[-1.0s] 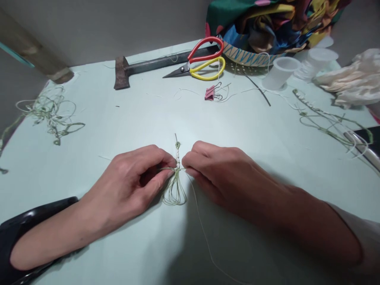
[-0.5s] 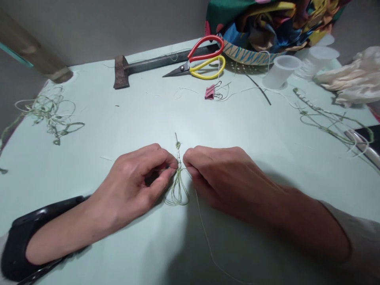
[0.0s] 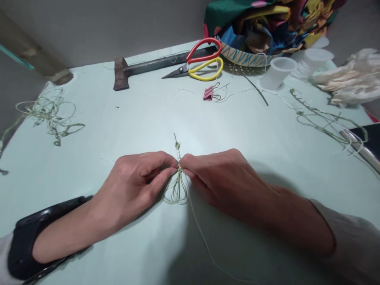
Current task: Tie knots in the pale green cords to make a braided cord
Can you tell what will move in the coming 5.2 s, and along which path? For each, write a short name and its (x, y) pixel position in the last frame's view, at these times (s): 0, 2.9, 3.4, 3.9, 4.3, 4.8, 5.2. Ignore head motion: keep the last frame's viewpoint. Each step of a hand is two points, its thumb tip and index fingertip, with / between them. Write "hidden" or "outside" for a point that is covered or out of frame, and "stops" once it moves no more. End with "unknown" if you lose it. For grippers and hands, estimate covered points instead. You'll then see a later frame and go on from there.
left hand: (170, 164)/(175, 176) (101, 185)/(125, 178) (95, 184)/(121, 177) (106, 178)/(124, 171) (112, 160)/(127, 130) (150, 176)/(160, 179) (159, 189)/(168, 195)
right hand: (191, 170)/(200, 185) (280, 205)/(237, 186) (290, 200)/(247, 185) (284, 186)/(248, 176) (255, 171)/(230, 156) (216, 189)/(207, 207) (212, 201)/(206, 213)

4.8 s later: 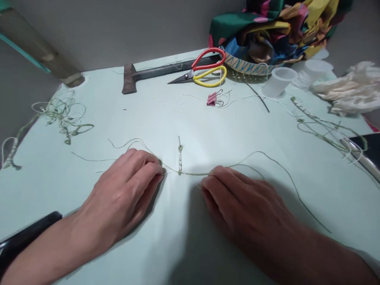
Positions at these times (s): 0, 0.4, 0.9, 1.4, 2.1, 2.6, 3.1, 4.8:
left hand: (155, 176)/(164, 179) (163, 189)/(171, 195) (155, 189)/(169, 192) (164, 176)/(175, 170) (166, 169)/(166, 176) (168, 167)/(170, 174) (175, 171)/(178, 172) (166, 175)/(164, 185)
right hand: (218, 191)/(208, 208) (213, 203)/(208, 214) (230, 195)/(232, 214) (227, 186)/(214, 202) (218, 179)/(207, 191) (204, 179)/(203, 181) (199, 172)/(206, 190) (216, 172)/(211, 192)

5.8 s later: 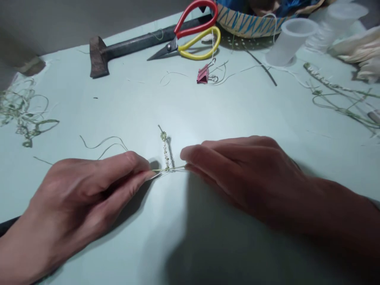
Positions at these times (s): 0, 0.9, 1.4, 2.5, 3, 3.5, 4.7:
right hand: (196, 164)/(184, 174) (190, 168)/(187, 187) (192, 167)/(200, 194) (194, 160)/(170, 155) (188, 169)/(167, 178) (192, 159)/(182, 177) (201, 138)/(182, 133)

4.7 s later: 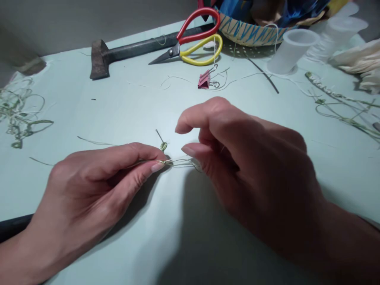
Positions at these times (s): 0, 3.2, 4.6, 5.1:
pale green and white braided cord: (163, 158) (166, 176) (162, 157) (169, 154)
left hand: (165, 159)/(163, 168) (132, 226)/(174, 208) (155, 141)/(155, 141) (175, 151)/(172, 164)
right hand: (202, 145)/(181, 140) (175, 206)/(167, 223) (132, 141)/(139, 119) (140, 123)/(145, 111)

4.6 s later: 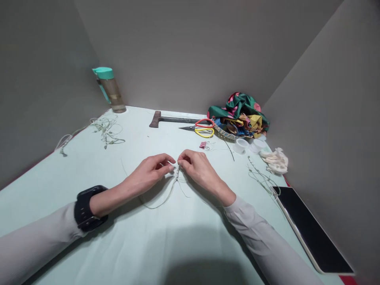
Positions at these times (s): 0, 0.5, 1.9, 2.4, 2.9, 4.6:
pale green and white braided cord: (178, 173) (181, 173) (178, 171) (177, 170) (175, 160) (176, 161)
left hand: (179, 165)/(176, 165) (185, 171)/(181, 178) (174, 185)/(168, 203) (171, 190)/(168, 199) (166, 187)/(175, 186) (159, 172)/(165, 180)
right hand: (170, 162)/(172, 153) (174, 155)/(175, 150) (190, 143)/(207, 143) (185, 143)/(193, 137) (161, 166)/(174, 167) (166, 164)/(173, 158)

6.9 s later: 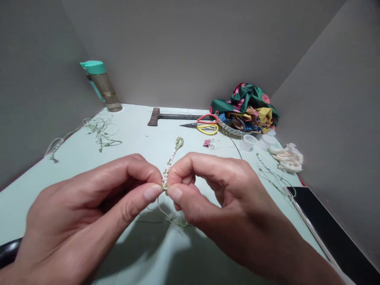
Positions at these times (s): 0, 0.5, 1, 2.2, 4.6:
pale green and white braided cord: (168, 168) (165, 167) (163, 170) (160, 168) (172, 174)
left hand: (158, 183)/(148, 201) (160, 182)/(148, 198) (155, 179)/(151, 167) (167, 167)/(163, 172) (162, 183)/(160, 201)
right hand: (171, 192)/(177, 210) (165, 191)/(173, 204) (171, 190)/(177, 206) (163, 191)/(173, 205) (156, 170)/(181, 170)

